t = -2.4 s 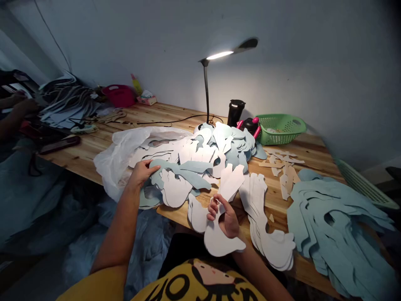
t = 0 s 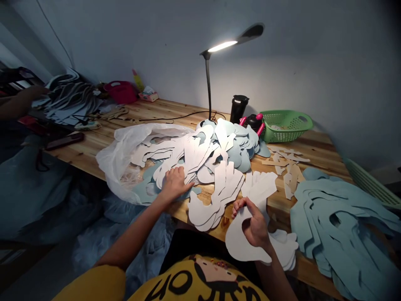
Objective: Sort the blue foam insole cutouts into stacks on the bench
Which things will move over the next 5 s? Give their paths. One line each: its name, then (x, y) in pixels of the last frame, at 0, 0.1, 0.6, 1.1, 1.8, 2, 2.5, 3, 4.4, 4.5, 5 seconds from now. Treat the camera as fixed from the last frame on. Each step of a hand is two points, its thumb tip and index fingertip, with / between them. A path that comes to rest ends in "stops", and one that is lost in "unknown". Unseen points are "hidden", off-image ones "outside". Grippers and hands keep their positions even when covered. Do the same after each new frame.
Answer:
white curved foam cutout: (246, 217) (244, 217) (247, 215) (252, 216) (249, 215) (249, 215) (247, 214) (249, 215) (301, 242) hidden hidden
bunch of blue and white foam cutouts: (187, 161) (190, 163) (161, 147) (215, 171) (216, 192) stops
bunch of white foam cutouts: hidden hidden hidden hidden (181, 156) (179, 162) (180, 151) (171, 146) (312, 226) (270, 228) (263, 211)
bunch of white foam cutouts: hidden hidden hidden hidden hidden hidden hidden (187, 157) (175, 147) (174, 147) (185, 148)
left hand: (192, 180)/(185, 172) (191, 181)/(186, 172) (160, 149)/(162, 158) (206, 193)/(207, 177) (173, 170)/(170, 161) (164, 159)/(164, 154) (174, 166)/(172, 161) (165, 159)/(163, 153) (177, 160)/(173, 155) (176, 162)/(173, 159) (180, 167)/(180, 153)
right hand: (244, 198)/(243, 209) (242, 198)/(241, 209) (246, 201)/(245, 211) (254, 200)/(253, 209) (251, 198)/(248, 208) (252, 199)/(249, 209) (248, 198)/(246, 208) (250, 199)/(247, 209) (295, 216)/(286, 212) (273, 216)/(272, 210) (257, 211)/(255, 200)

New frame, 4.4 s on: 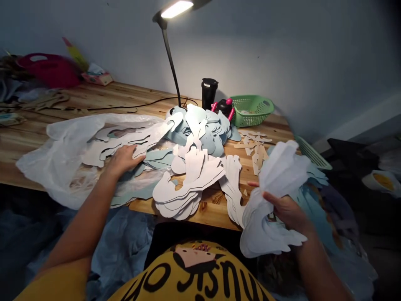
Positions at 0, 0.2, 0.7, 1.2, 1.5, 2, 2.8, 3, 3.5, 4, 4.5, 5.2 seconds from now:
bunch of white foam cutouts: (271, 194) (241, 204) (233, 190) (233, 190) (233, 190) (233, 190) (233, 190) (233, 190) hidden hidden hidden hidden
bunch of white foam cutouts: (141, 140) (140, 141) (151, 140) (192, 189) stops
bunch of white foam cutouts: hidden hidden (114, 143) (114, 143) (132, 141) (132, 135) (155, 165) (147, 171) (138, 171) (131, 140) (198, 165) (236, 180)
thin bunch of white foam cutouts: hidden hidden hidden hidden hidden hidden hidden hidden hidden (138, 175) (139, 178) (160, 175)
left hand: (144, 155)/(138, 149) (144, 157)/(139, 154) (146, 161)/(144, 146) (167, 178)/(166, 165) (107, 161)/(108, 147) (123, 159)/(127, 153) (145, 169)/(149, 167) (146, 173)/(149, 164) (105, 183)/(110, 180) (129, 182)/(119, 175) (109, 175)/(105, 170) (140, 179)/(129, 169)
right hand: (258, 190)/(252, 187) (243, 193)/(242, 188) (228, 192)/(227, 183) (205, 200)/(203, 190) (205, 209)/(200, 200) (196, 203)/(191, 199) (185, 188)/(181, 187) (160, 173)/(147, 165) (144, 165)/(140, 158) (139, 140)/(133, 135) (191, 151)/(184, 146) (248, 172)/(235, 176)

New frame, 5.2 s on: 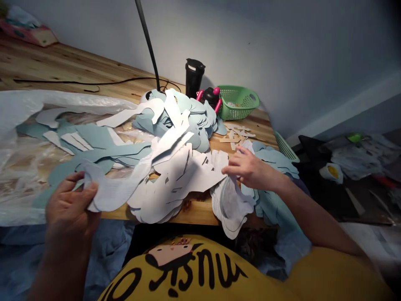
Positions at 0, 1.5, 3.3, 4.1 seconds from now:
thin bunch of white foam cutouts: (135, 176) (166, 187) stops
bunch of blue and white foam cutouts: (88, 140) (84, 152) (59, 143) (42, 152)
left hand: (105, 185)/(89, 172) (44, 153)/(45, 150) (75, 140)/(81, 140) (42, 165)/(61, 156)
right hand: (235, 171)/(222, 176) (126, 165)/(129, 155) (93, 147)/(94, 140) (2, 173)/(60, 164)

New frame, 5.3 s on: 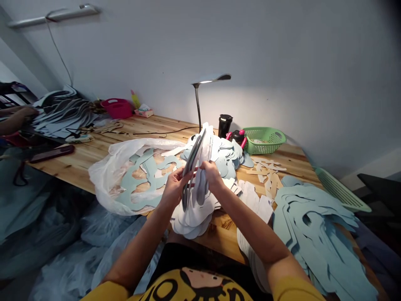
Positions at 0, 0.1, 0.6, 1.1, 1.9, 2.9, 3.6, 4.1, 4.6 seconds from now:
bunch of blue and white foam cutouts: (191, 167) (188, 167) (121, 160) (227, 173) (259, 236) (259, 236) (259, 236) (259, 236) hidden
small bunch of white foam cutouts: (204, 167) (207, 166) (202, 201) (198, 205) (198, 205) (198, 205) (198, 205) hidden hidden
blue and white foam cutout: hidden hidden hidden (156, 196) (161, 195) (163, 168) (218, 160) (263, 189) (273, 200)
blue and white foam cutout: hidden hidden hidden hidden hidden (167, 168) (178, 168) (210, 214) (258, 243)
left hand: (195, 173)/(195, 169) (191, 170)/(191, 167) (119, 160)/(125, 148) (237, 191)/(242, 190) (157, 205)/(161, 194) (165, 168)/(170, 166) (170, 167)/(172, 166) (220, 198)/(219, 193) (243, 220)/(244, 204)
right hand: (201, 166)/(199, 164) (207, 166)/(203, 163) (209, 204)/(214, 205) (226, 214)/(233, 175) (228, 206)/(227, 198) unknown

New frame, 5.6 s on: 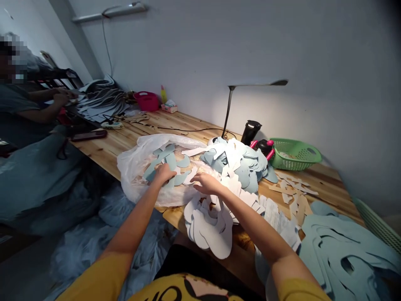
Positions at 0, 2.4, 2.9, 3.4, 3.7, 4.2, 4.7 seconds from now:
few curved foam cutouts: (158, 165) (225, 175) (259, 198) (286, 269) stops
blue and white foam cutout: (179, 171) (179, 168) (183, 173) (190, 180) (209, 176) (209, 210) (209, 210)
white curved foam cutout: hidden hidden hidden (197, 173) (197, 173) (180, 170) (183, 163)
right hand: (195, 187)/(190, 185) (213, 165)/(206, 169) (251, 197)/(253, 194) unknown

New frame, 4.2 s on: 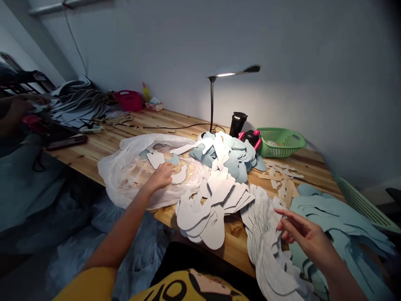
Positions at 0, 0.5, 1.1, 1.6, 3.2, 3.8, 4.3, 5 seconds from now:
white curved foam cutout: (167, 169) (170, 162) (267, 244) stops
white curved foam cutout: (185, 149) (185, 149) (185, 149) (187, 148) (205, 211) hidden hidden hidden
blue and white foam cutout: hidden (162, 159) (162, 159) (162, 159) hidden (212, 202) (203, 212) (203, 212)
pale blue curved foam cutout: hidden hidden hidden hidden hidden (164, 150) (161, 151) (178, 161)
left hand: (173, 179)/(178, 171) (170, 170)/(176, 164) (239, 224)/(251, 214) (205, 153)/(205, 148) unknown
right hand: (281, 219)/(274, 211) (289, 225)/(280, 218) (327, 235)/(320, 229) (314, 231)/(308, 226) (319, 234)/(312, 230) (317, 236)/(310, 232) (317, 240)/(310, 236) (300, 222)/(292, 221)

